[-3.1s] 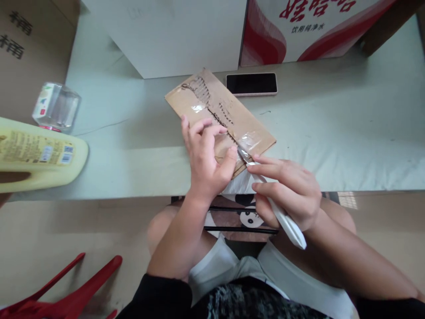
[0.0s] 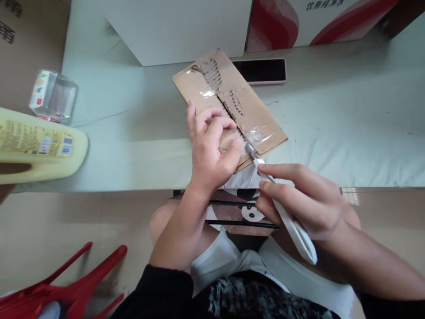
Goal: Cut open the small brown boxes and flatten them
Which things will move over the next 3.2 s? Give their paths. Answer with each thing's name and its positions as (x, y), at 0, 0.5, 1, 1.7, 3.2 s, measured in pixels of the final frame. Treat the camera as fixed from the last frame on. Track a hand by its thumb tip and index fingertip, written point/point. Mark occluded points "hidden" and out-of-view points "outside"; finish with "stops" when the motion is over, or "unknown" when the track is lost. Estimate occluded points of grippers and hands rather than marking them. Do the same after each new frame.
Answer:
small brown cardboard box: (230, 110) (230, 110) (230, 110) (236, 111) (248, 101)
white utility knife: (282, 206) (287, 211) (291, 214) hidden (351, 189)
left hand: (246, 140)/(234, 132) (244, 140)/(235, 133) (240, 140)/(234, 133) (234, 140)/(234, 131) (249, 158)/(241, 134)
right hand: (260, 188)/(262, 191) (267, 194)/(267, 197) (267, 189)/(266, 194) unknown

